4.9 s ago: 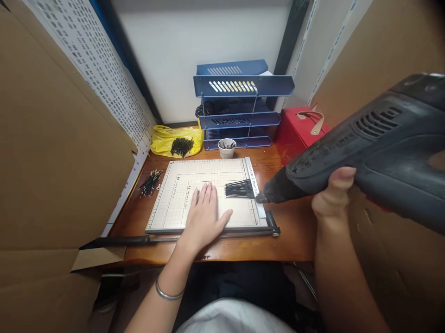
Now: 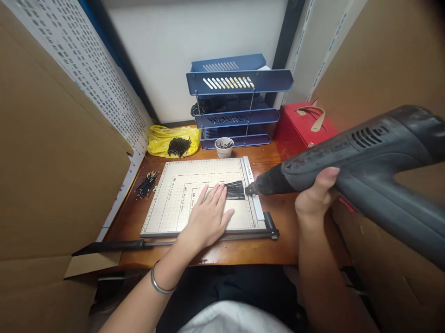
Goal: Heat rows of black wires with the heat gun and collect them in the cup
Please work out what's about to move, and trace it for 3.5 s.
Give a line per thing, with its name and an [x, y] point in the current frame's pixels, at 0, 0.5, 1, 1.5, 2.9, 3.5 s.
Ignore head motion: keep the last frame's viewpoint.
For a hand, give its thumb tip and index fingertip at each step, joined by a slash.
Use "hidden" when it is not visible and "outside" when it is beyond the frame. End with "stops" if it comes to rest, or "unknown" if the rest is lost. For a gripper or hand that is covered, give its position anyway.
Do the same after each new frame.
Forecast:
dark gray heat gun: [358, 159] [373, 162] [339, 140] [341, 145] [327, 133] [357, 156]
bunch of black wires: [232, 191] [231, 187] [231, 188] [232, 187] [230, 184] [232, 181]
left hand: [234, 209]/[229, 189] [228, 201]/[223, 183] [230, 206]/[224, 187] [232, 202]/[224, 184] [222, 172]/[217, 178] [227, 186]/[226, 187]
right hand: [330, 167]/[332, 146] [341, 172]/[338, 149] [317, 153]/[321, 140] [313, 154]/[320, 145] [303, 143]/[310, 133] [329, 162]/[332, 142]

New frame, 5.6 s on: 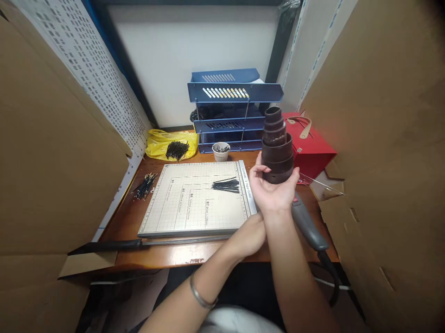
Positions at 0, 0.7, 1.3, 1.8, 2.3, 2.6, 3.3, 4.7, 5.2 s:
dark gray heat gun: [278, 168] [287, 160] stops
bunch of black wires: [226, 186] [226, 186] [228, 187] [227, 199] [227, 200] stops
left hand: [282, 219]/[288, 223] [213, 183]/[218, 186] [224, 190]/[226, 190] [227, 205]/[225, 199] [221, 205]/[222, 208] [222, 204]/[221, 208] [227, 205]/[222, 209] stops

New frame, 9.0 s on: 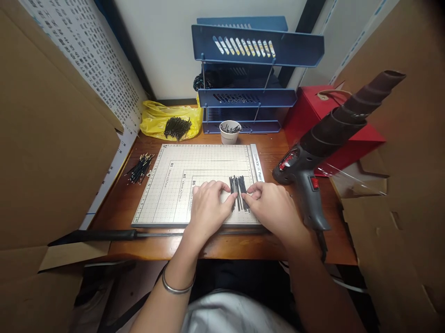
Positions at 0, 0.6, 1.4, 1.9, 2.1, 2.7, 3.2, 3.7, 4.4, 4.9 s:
left hand: [234, 193]/[229, 195] [238, 194]/[228, 196] [236, 193]/[229, 195] [235, 191]/[229, 196] [231, 187]/[230, 199] [240, 190]/[238, 200] [238, 190]/[236, 203] [236, 190]/[235, 200] [224, 194]/[225, 192] [230, 194]/[225, 196]
right hand: [246, 195]/[248, 195] [248, 195]/[249, 195] [247, 195]/[248, 195] [248, 195]/[247, 195] [248, 194]/[248, 198] [251, 193]/[247, 197] [248, 198]/[241, 206] [246, 196]/[241, 196] [245, 197]/[244, 193] [244, 195]/[246, 192]

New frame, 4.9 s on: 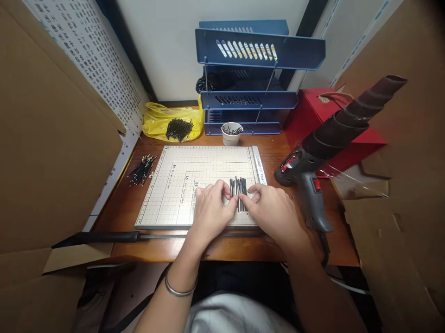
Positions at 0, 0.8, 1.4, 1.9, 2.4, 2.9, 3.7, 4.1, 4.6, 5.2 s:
bunch of black wires: [238, 193] [240, 194] [240, 194] [242, 191] [242, 185] [246, 188] [237, 122] [234, 125] stops
left hand: [233, 196]/[228, 198] [238, 197]/[230, 197] [241, 197]/[230, 197] [227, 203]/[239, 200] [231, 203]/[238, 199] [233, 197]/[241, 199] [231, 187]/[226, 173] [229, 188]/[229, 182] [228, 189]/[229, 182] [222, 189]/[228, 183]
right hand: [246, 197]/[248, 193] [248, 195]/[249, 196] [250, 195]/[250, 197] [239, 197]/[248, 197] [251, 188]/[250, 191] [245, 188]/[254, 198] [241, 134]/[243, 135] [238, 126]/[242, 120] [233, 132]/[235, 130] [250, 196]/[247, 197]

